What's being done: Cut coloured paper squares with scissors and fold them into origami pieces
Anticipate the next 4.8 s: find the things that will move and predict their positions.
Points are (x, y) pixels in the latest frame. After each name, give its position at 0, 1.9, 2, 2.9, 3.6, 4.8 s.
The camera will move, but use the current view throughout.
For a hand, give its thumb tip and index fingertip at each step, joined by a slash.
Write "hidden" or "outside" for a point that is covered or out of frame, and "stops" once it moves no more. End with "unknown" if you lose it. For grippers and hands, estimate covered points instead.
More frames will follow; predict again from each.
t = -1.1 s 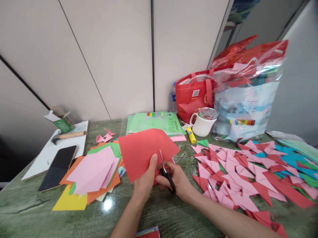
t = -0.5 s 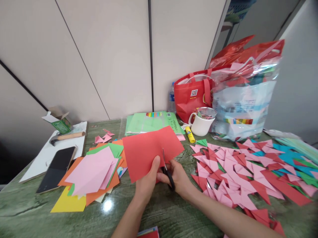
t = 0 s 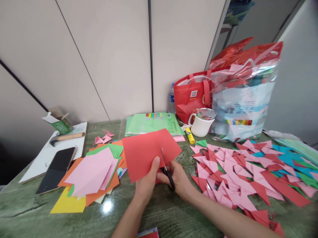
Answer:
black-handled scissors: (167, 172) (168, 172) (167, 172) (167, 162) (173, 166) (184, 152)
red paper sheet: (149, 152) hidden hidden (138, 154) (128, 148) (96, 173)
red paper sheet: hidden hidden hidden (158, 172) (158, 166) (158, 156)
right hand: (153, 178)/(160, 167) (153, 175)/(157, 174) (153, 177)/(154, 170) (173, 165)/(167, 159) (162, 165)/(167, 162) (172, 151)/(179, 148)

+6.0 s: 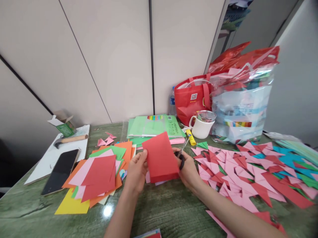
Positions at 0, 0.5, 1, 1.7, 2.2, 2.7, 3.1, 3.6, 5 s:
black-handled scissors: (182, 155) (186, 153) (185, 153) (162, 182) (164, 178) (166, 177) (166, 175) stops
red paper sheet: (160, 155) (158, 145) (150, 150) (139, 145) (143, 147) (145, 149) (146, 149) (145, 151) hidden
left hand: (149, 151)/(152, 156) (140, 154)/(152, 145) (149, 152)/(146, 148) (141, 149)/(140, 150) (150, 152)/(152, 154) unknown
right hand: (170, 155)/(171, 151) (173, 152)/(178, 148) (171, 152)/(177, 149) (156, 201)/(155, 185) (158, 190)/(157, 180) (158, 192)/(160, 178) (156, 185)/(160, 177) (156, 187)/(159, 177) (155, 189)/(159, 176)

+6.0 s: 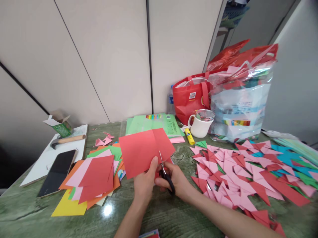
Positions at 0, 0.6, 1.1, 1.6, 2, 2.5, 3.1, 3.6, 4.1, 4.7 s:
black-handled scissors: (165, 175) (167, 173) (167, 172) (167, 172) (167, 172) (174, 168) (175, 163) (174, 163) (161, 179) (162, 177)
red paper sheet: (146, 151) (148, 151) (149, 150) (148, 150) (148, 151) (134, 142) (158, 176) (148, 150) (140, 149) (147, 150)
left hand: (153, 157)/(150, 154) (157, 158)/(153, 154) (157, 159)/(153, 155) (157, 159)/(154, 156) (158, 159)/(158, 160) (140, 152)/(139, 158) (147, 153)/(149, 160) (149, 154)/(145, 150) (144, 151)/(142, 150) (149, 155)/(144, 151)
right hand: (152, 182)/(158, 173) (154, 182)/(157, 167) (154, 181)/(159, 169) (153, 179)/(160, 170) (154, 177)/(159, 171) (163, 166)/(165, 161) (165, 164)/(161, 160) (163, 161)/(163, 160) (154, 197)/(152, 185) (155, 191)/(154, 179)

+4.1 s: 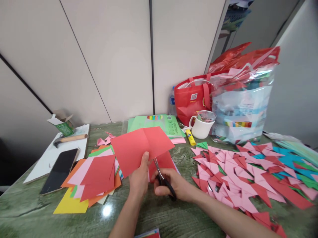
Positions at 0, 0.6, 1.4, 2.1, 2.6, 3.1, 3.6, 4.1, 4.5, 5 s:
red paper sheet: (142, 149) (149, 150) stops
right hand: (156, 196)/(153, 184) (156, 190)/(155, 179) (157, 197)/(155, 178) (156, 195)/(155, 179) (155, 189)/(155, 180) (154, 188)/(156, 180) (155, 189)/(155, 177) stops

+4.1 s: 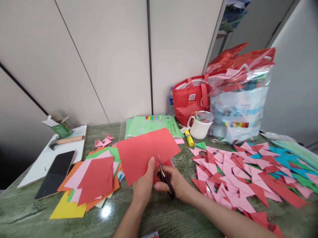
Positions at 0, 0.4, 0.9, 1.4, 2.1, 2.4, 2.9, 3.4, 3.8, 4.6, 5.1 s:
black-handled scissors: (163, 176) (164, 179) (163, 177) (164, 177) (165, 175) (165, 175) (165, 176) (167, 174) (166, 174) (162, 176) (175, 160)
red paper sheet: (147, 152) (147, 155) (147, 154) (148, 154) (150, 154) (150, 154) (149, 155) (152, 154) (151, 155) (145, 153) (125, 152)
left hand: (150, 159)/(146, 156) (150, 158)/(144, 154) (149, 158)/(145, 155) (149, 158)/(145, 155) (153, 160)/(149, 156) (152, 160)/(148, 156) (154, 161)/(150, 158) (155, 161)/(149, 157) (154, 161)/(151, 159) (149, 156)/(149, 154) (142, 157)/(144, 156)
right hand: (155, 193)/(155, 180) (156, 193)/(154, 179) (155, 193)/(154, 180) (152, 189)/(155, 181) (153, 188)/(160, 179) (152, 186)/(160, 178) (152, 184)/(159, 177) (153, 184)/(157, 176) (152, 182)/(158, 178) (151, 194)/(155, 182) (175, 149)/(167, 151)

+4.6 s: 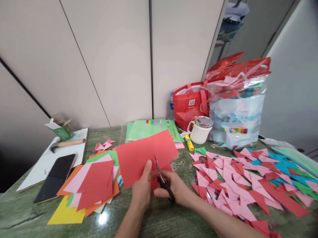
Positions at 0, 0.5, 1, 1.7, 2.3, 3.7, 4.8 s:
black-handled scissors: (162, 180) (175, 163) (185, 162) (160, 180) (167, 176) (179, 160) (159, 185)
red paper sheet: (146, 156) (127, 155) (131, 153) (98, 170) (91, 180) (84, 187) (84, 187)
red paper square: hidden (157, 153) (165, 154) hidden hidden hidden hidden
red paper sheet: (165, 169) (165, 169) (165, 169) (165, 169) (156, 168) (157, 159) (140, 149)
left hand: (150, 160)/(149, 157) (143, 160)/(145, 159) (140, 152)/(143, 152) (113, 165)/(105, 170) (110, 163)/(108, 167) (149, 157)/(149, 157) (136, 152)/(130, 147)
right hand: (152, 198)/(155, 186) (175, 153)/(168, 154) (175, 156)/(177, 151) (158, 192)/(156, 178) (157, 179)/(160, 173) (166, 162)/(169, 152) (153, 195)/(152, 181)

